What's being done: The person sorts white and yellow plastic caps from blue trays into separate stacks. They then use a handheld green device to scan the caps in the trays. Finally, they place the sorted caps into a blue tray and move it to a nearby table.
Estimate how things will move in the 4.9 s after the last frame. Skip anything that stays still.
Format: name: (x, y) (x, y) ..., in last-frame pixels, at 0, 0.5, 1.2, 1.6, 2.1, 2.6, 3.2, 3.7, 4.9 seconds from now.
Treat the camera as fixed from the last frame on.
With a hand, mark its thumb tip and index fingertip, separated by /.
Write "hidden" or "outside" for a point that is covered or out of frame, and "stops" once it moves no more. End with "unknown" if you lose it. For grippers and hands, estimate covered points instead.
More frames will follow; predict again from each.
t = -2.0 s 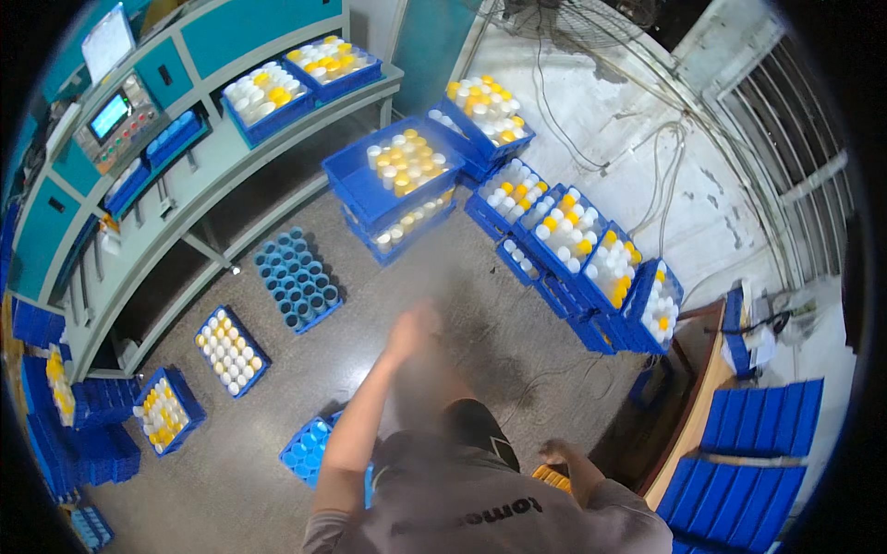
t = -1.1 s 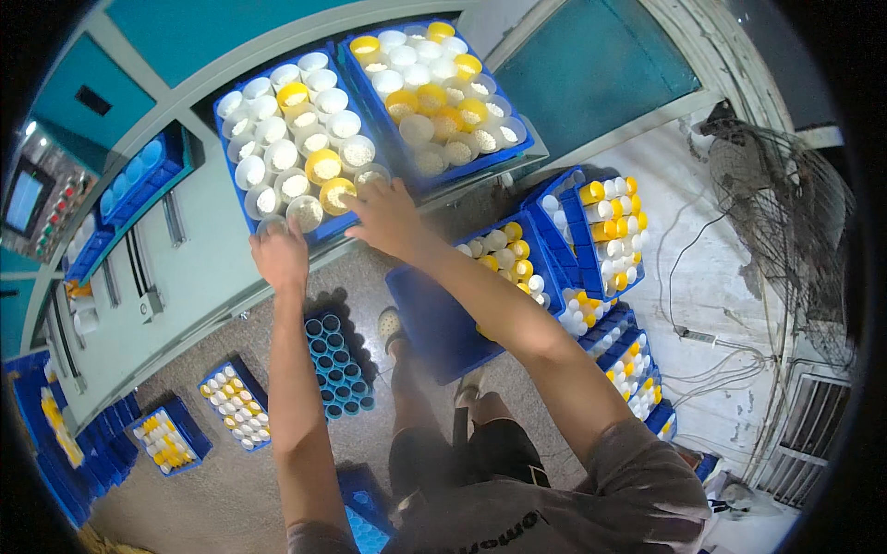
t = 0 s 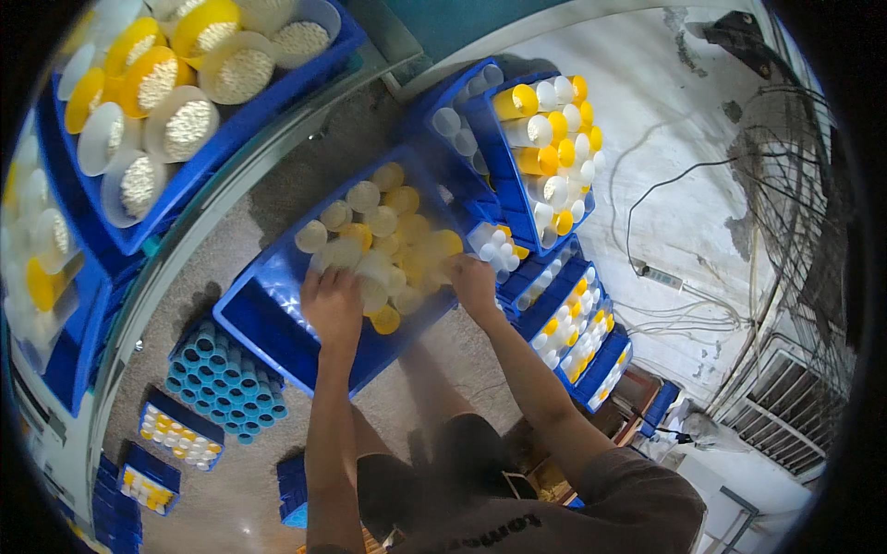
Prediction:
bunch of yellow and white cups: (437, 256) (425, 243) hidden hidden hidden hidden hidden hidden hidden
bunch of white cups: (157, 157) (157, 157) (157, 157) (157, 157) (187, 94) (149, 102) (359, 179) (364, 171) hidden
bunch of white cups: (270, 53) (270, 53) (270, 53) (270, 53) (275, 7) outside (432, 219) (428, 217) (571, 205)
left hand: (353, 281)/(348, 279) (401, 189)/(399, 181) (327, 261)/(339, 253) (306, 275)/(307, 275) (188, 91)/(176, 103) (117, 126)/(111, 138) (364, 194)/(359, 196) (371, 177)/(372, 173) (345, 260)/(348, 272)
right hand: (451, 269)/(448, 264) (431, 250)/(433, 236) (419, 201)/(430, 170) (350, 370)/(329, 350) (290, 37)/(300, 19) (367, 4)/outside (424, 239)/(425, 230) (420, 236)/(414, 221) (588, 217)/(592, 215)

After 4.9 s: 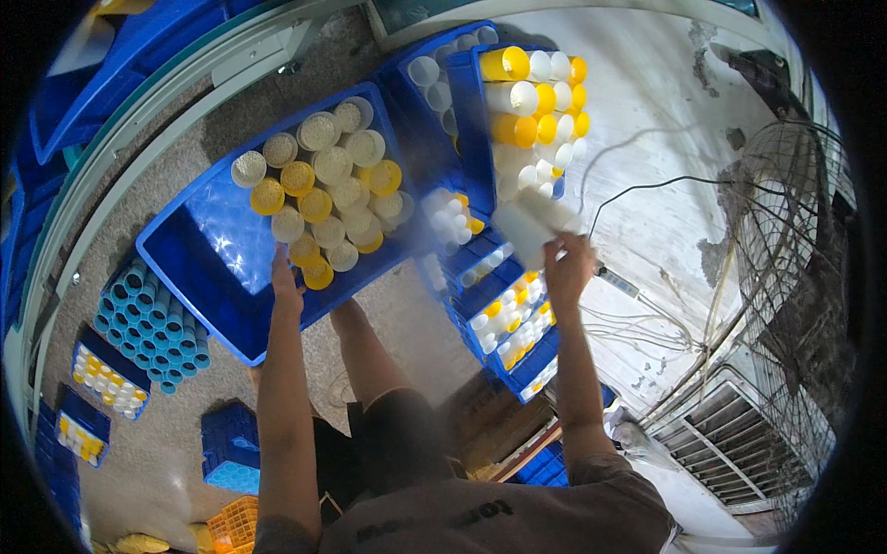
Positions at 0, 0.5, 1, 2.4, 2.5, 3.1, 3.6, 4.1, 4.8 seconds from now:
bunch of white cups: (534, 226) (396, 233) hidden hidden hidden hidden hidden hidden hidden
bunch of white and yellow cups: hidden hidden hidden hidden (88, 340) (244, 235) (221, 243) stops
bunch of yellow and white cups: hidden hidden hidden (174, 405) (251, 387) (288, 287) (279, 283) stops
left hand: (279, 241)/(282, 250) (297, 237)/(294, 235) (178, 278)/(170, 258) unknown
right hand: (550, 243)/(555, 241) (396, 247)/(406, 249) (325, 263)/(328, 240) (196, 443)/(170, 406) (256, 410)/(239, 383) (283, 297)/(278, 282) (68, 232)/(62, 214) unknown

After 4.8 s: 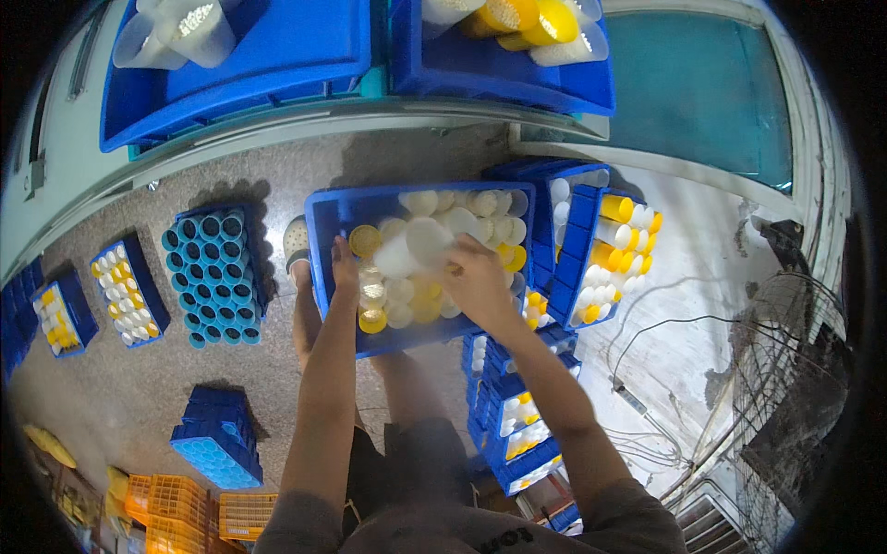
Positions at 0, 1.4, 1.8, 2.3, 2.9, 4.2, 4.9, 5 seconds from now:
bunch of white cups: (173, 35) (174, 10) (28, 198) (324, 406) (347, 339) outside (138, 287) (195, 314)
bunch of white cups: hidden outside hidden (372, 296) (356, 231) hidden hidden hidden
bunch of white cups: hidden hidden hidden hidden hidden hidden outside (174, 18)
left hand: (338, 234)/(337, 237) (144, 24)/(154, 17) (32, 277)/(19, 231) (322, 423)/(321, 414) (348, 358)/(349, 348) outside (136, 384)/(100, 324) (199, 422)/(178, 379)
right hand: (427, 274)/(435, 265) outside unknown

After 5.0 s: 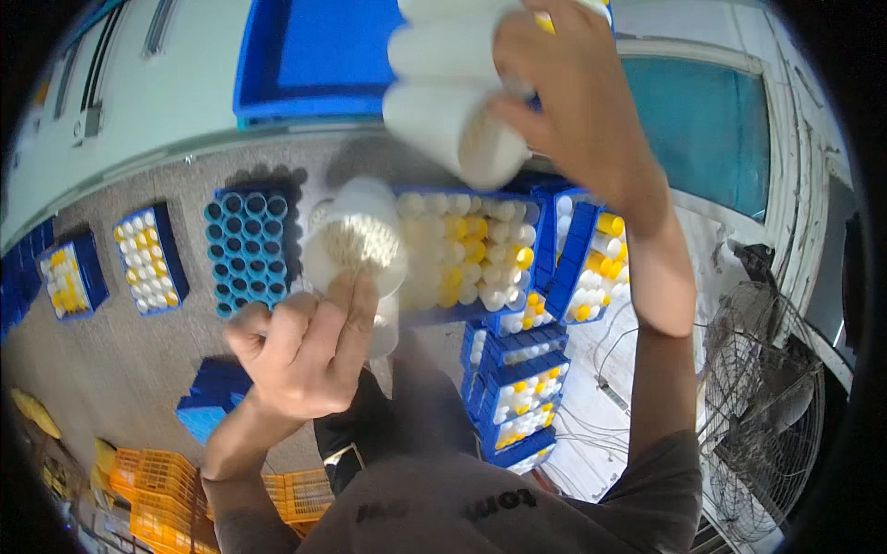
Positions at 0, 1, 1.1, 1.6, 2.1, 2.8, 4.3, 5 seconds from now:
bunch of white cups: (356, 252) (389, 278) (399, 267) hidden hidden hidden hidden hidden
bunch of white cups: (455, 90) (397, 225) (408, 226) (409, 234) (410, 242) (410, 242) (410, 242) hidden
cluster of yellow and white cups: (549, 62) (549, 62) (549, 62) (541, 52) (546, 66) (443, 282) (426, 294) (426, 294)
cluster of white and yellow cups: outside outside outside outside hidden hidden outside (638, 109)
left hand: (349, 329)/(359, 288) (400, 299)/(397, 296) (424, 280)/(419, 272) (551, 51)/(560, 21) (575, 70)/(581, 36) (440, 302)/(454, 271) outside (601, 96)/(605, 88)
right hand: (499, 114)/(504, 80) (393, 247)/(390, 240) (425, 243)/(424, 235) (578, 74)/(575, 31) (585, 91)/(597, 52) (478, 298)/(477, 274) (595, 9)/outside (668, 159)/(669, 143)

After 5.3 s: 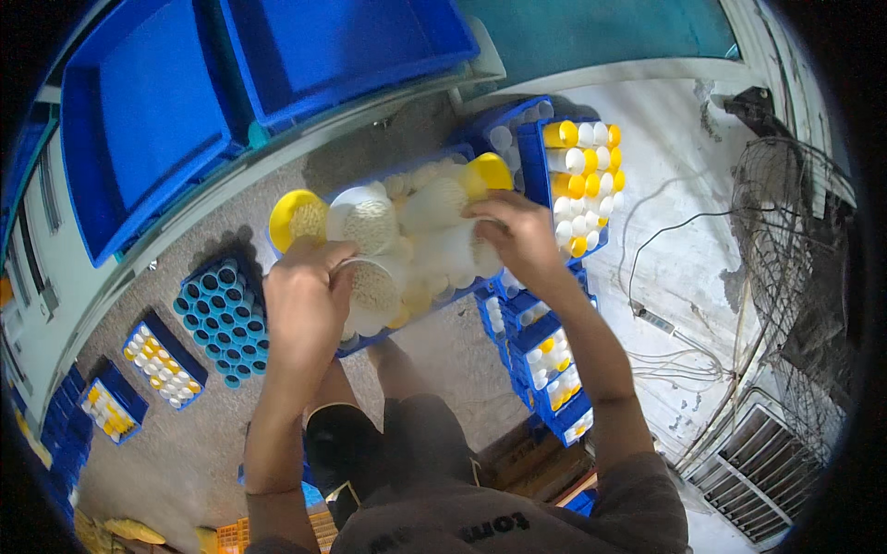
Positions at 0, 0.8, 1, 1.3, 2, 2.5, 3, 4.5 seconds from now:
blue plastic tray: (150, 125) (150, 125) (150, 125) (150, 125) (220, 434) outside outside outside
blue plastic tray: (346, 48) (346, 48) (346, 48) (346, 48) (334, 157) (302, 523) outside outside
cluster of white and yellow cups: (395, 229) (366, 212) (361, 209) (316, 214) hidden hidden hidden hidden
left hand: (345, 263)/(349, 245) (351, 249)/(344, 223) (355, 247)/(346, 220) (170, 214)/(183, 201) (305, 492)/(305, 483) (456, 542)/(451, 536) outside outside
right hand: (483, 224)/(473, 209) (400, 223)/(388, 205) (393, 217)/(389, 196) (415, 97)/(407, 105) (482, 184)/(473, 171) (317, 499)/(314, 487) outside outside

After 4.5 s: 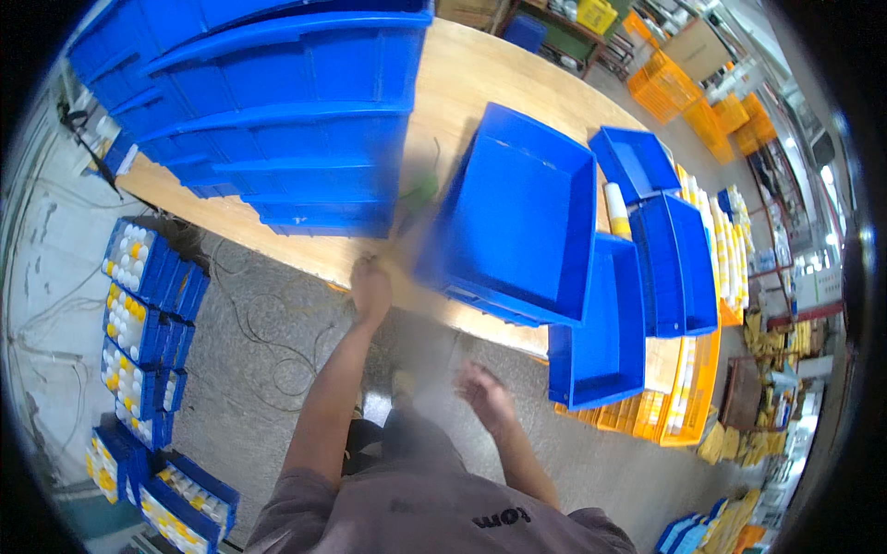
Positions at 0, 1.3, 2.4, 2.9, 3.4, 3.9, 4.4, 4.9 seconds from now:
blue tray of empty cups: (133, 258) (130, 257) (167, 387) (187, 457) (180, 494) (150, 472) (143, 457) (146, 462)
green air blow gun: (419, 194) (319, 358) (230, 401) (230, 390) (173, 375) (145, 384) (151, 388) (156, 419)
left hand: (384, 272)/(378, 260) (152, 266)/(162, 269) (182, 439)/(191, 449) (217, 502)/(230, 509) (221, 534)/(226, 534) (187, 514)/(195, 517) (175, 497)/(184, 504) (168, 494)/(177, 511)
right hand: (476, 369)/(464, 362) (271, 357)/(283, 352) (167, 413)/(169, 397) (171, 441)/(170, 420) (129, 450)/(128, 431) (102, 432)/(102, 415) (102, 421)/(103, 406) (108, 446)/(108, 435)

